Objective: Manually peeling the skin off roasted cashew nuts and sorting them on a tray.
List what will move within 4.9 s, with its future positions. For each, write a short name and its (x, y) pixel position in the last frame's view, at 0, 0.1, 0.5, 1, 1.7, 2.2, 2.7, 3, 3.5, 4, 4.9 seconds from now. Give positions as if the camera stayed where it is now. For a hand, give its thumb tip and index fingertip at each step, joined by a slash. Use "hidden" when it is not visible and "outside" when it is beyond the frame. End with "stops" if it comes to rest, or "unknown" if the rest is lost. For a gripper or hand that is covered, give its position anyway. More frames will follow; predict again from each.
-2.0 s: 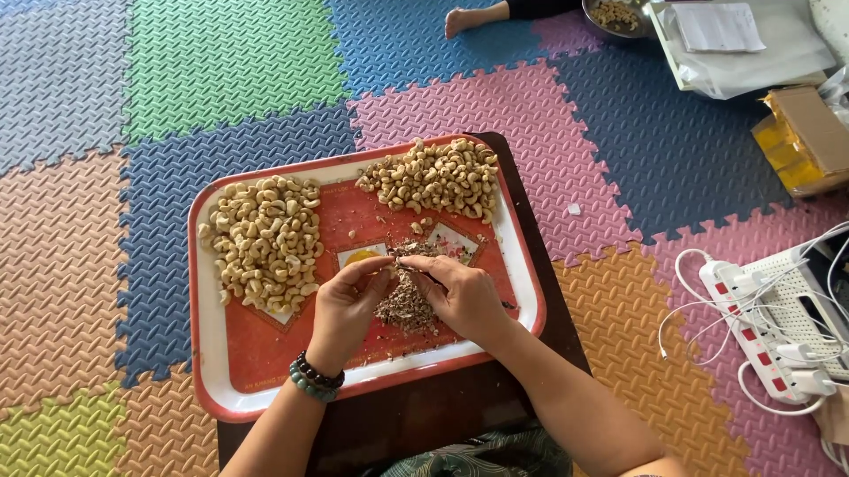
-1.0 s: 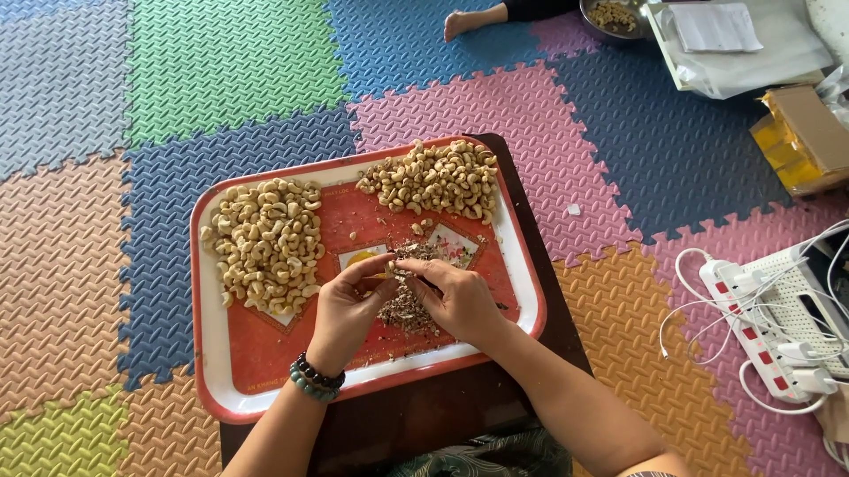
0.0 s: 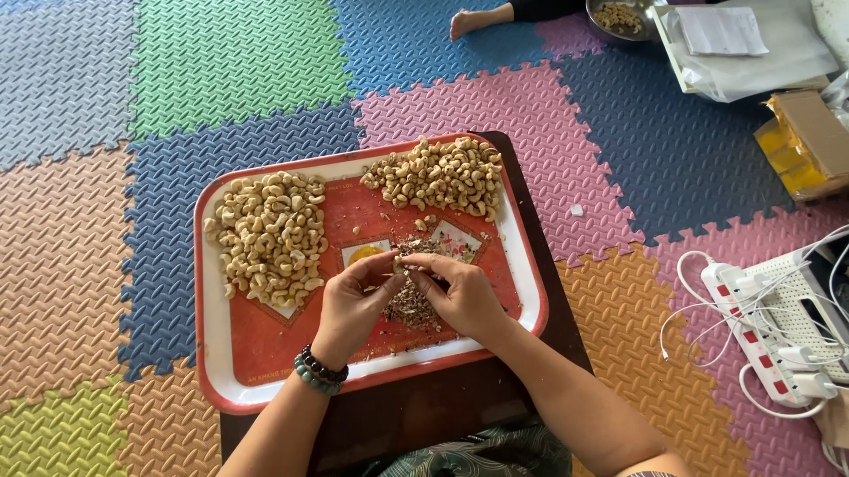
small peeling knife: (448, 285) (445, 283) (443, 285) (442, 288) (453, 285) (454, 286) (465, 281) (449, 276) (442, 283) (446, 289) (447, 292)

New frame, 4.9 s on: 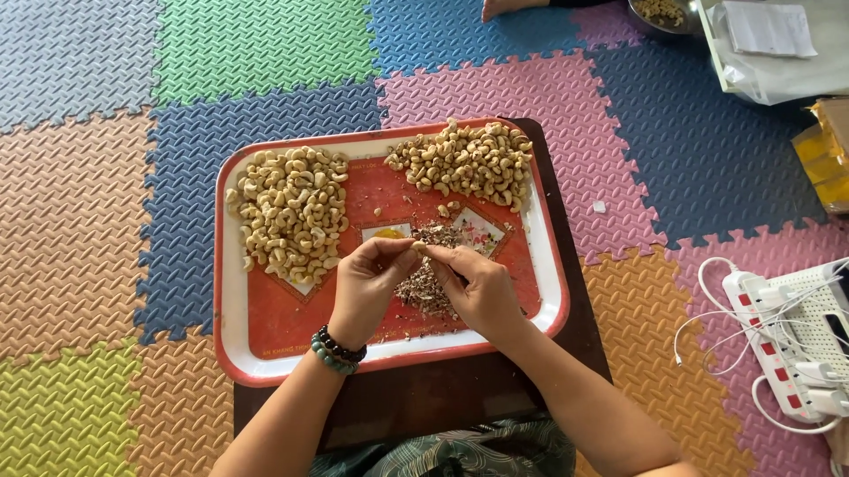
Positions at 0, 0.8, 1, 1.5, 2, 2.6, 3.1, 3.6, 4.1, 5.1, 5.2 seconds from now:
small peeling knife: (471, 281) (465, 272) (471, 275) (473, 270) (476, 274) (474, 275) (476, 274) (480, 275) (488, 246) (470, 260) (470, 259)
cashew nut: hidden hidden hidden hidden hidden hidden hidden hidden (410, 201) (424, 236) (424, 236)
left hand: (412, 253)/(412, 241) (408, 249)/(411, 235) (409, 253)/(413, 238) (396, 240)/(406, 238) (405, 247)/(413, 243) (292, 205)/(296, 197) (334, 226)/(323, 193) (352, 170)/(343, 164) (401, 211)/(408, 191) (421, 249)/(421, 228) (422, 250)/(421, 230)
right hand: (429, 262)/(419, 247) (429, 263)/(424, 235) (427, 261)/(420, 235) (437, 252)/(428, 233) (433, 259)/(420, 245) (430, 261)/(417, 251) (432, 264)/(418, 253) (433, 264)/(421, 255) (462, 233)/(450, 208) (430, 248)/(420, 227) (431, 246)/(419, 227)

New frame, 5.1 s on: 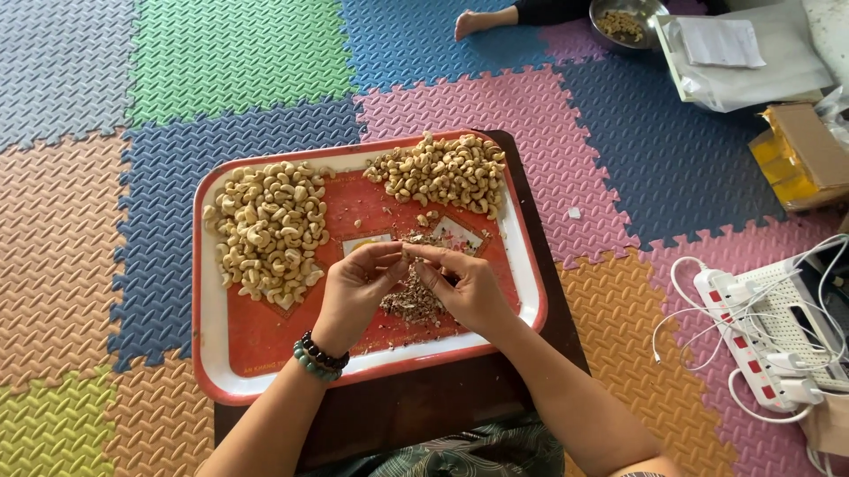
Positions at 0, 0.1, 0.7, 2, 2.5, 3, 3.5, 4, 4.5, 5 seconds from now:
small peeling knife: (450, 274) (450, 274) (467, 278) (451, 279) (449, 274) (446, 275) (446, 283) (450, 275) (445, 277) (460, 283)

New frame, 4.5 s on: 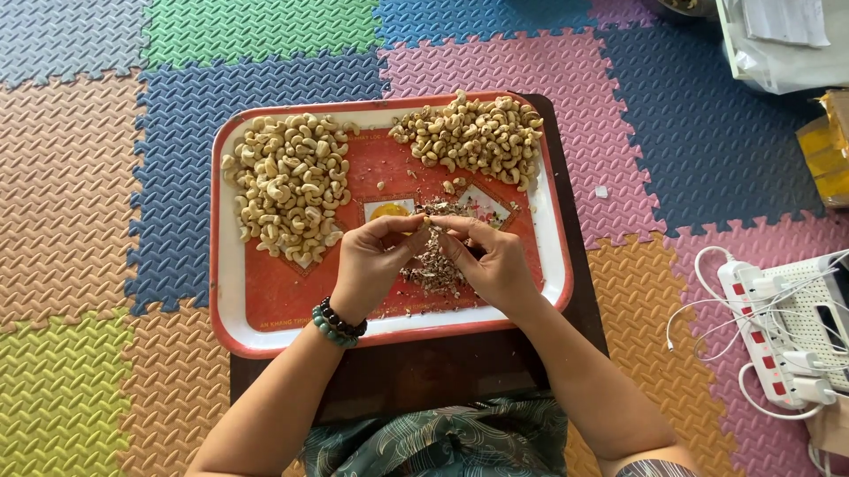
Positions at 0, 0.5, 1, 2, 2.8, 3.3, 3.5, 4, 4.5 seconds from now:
small peeling knife: (472, 245) (487, 253) (481, 240) (479, 255) (480, 249) (496, 230) (505, 224) (508, 224) (509, 231)
left hand: (424, 236)/(418, 221) (427, 236)/(425, 225) (425, 229)/(425, 207) (427, 238)/(428, 220) (422, 233)/(433, 226) (409, 228)/(412, 227) (429, 257)/(432, 250) (403, 221)/(399, 219) (387, 177)/(386, 179)
right hand: (434, 237)/(430, 219) (438, 235)/(429, 224) (456, 225)/(444, 211) (435, 236)/(430, 222) (443, 235)/(437, 225) (470, 216)/(463, 198) (478, 211)/(473, 191) (485, 209)/(477, 191) (479, 212)/(471, 195)

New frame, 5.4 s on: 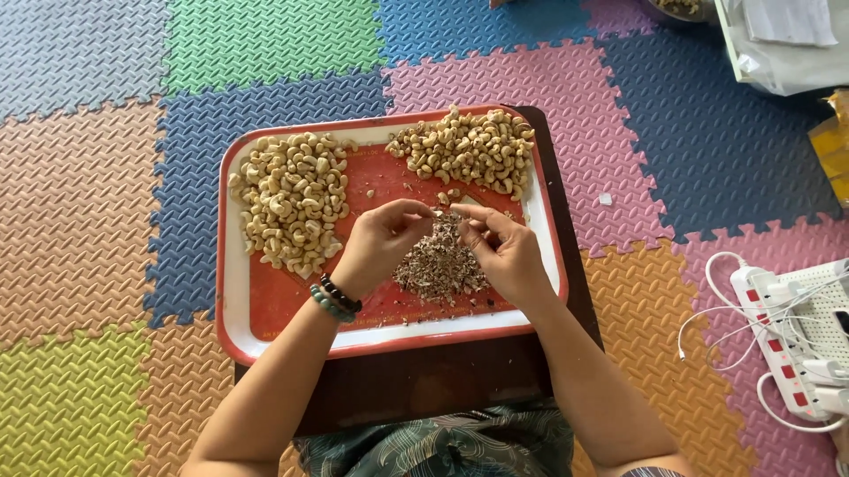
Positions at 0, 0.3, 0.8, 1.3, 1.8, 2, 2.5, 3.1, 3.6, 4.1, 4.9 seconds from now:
small peeling knife: (486, 236) (472, 245) (470, 251) (470, 252) (502, 229) (502, 225) (484, 237) (459, 261) stops
cashew nut: (436, 213) (429, 223) (429, 227) (428, 229) hidden hidden hidden hidden hidden hidden hidden
cashew nut: (443, 199) (443, 199) (443, 199) (443, 199) (443, 199) (443, 201) (442, 209) (415, 237) stops
left hand: (429, 224)/(433, 211) (423, 225)/(425, 216) (429, 236)/(424, 217) (427, 237)/(414, 206) (364, 200)/(372, 187) (427, 203)/(440, 200) (434, 219)/(440, 203) (419, 253)/(415, 230) (419, 256)/(417, 237) (423, 260)/(419, 239) (419, 250)/(420, 234)
right hand: (462, 226)/(451, 209) (443, 239)/(433, 221) (437, 240)/(431, 222) (434, 238)/(429, 228) (477, 217)/(470, 200) (477, 215)/(470, 199) (458, 227)/(448, 207) (422, 250)/(413, 226) (426, 249)/(412, 239) (422, 255)/(412, 240) (424, 245)/(414, 236)

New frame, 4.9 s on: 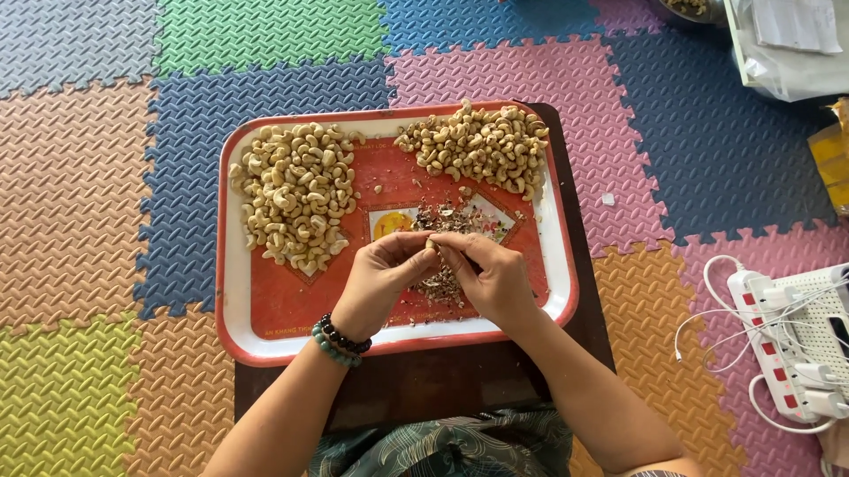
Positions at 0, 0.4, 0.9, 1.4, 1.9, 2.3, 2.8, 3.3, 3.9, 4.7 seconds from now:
small peeling knife: (478, 268) (475, 263) (482, 268) (476, 266) (480, 264) (479, 266) (487, 269) (481, 269) (534, 230) (536, 226)
left hand: (431, 251)/(431, 234) (423, 244)/(431, 225) (428, 251)/(432, 234) (427, 245)/(433, 229) (433, 253)/(435, 239) (429, 248)/(433, 235) (429, 250)/(433, 236) (426, 244)/(430, 231) (368, 203)/(365, 183) (457, 195)/(461, 183)
right hand: (439, 247)/(429, 237) (436, 250)/(429, 230) (441, 246)/(432, 236) (438, 249)/(430, 228) (444, 246)/(439, 232) (441, 250)/(436, 233) (444, 246)/(437, 232) (440, 251)/(429, 234) (511, 209)/(505, 188) (509, 208)/(505, 189)

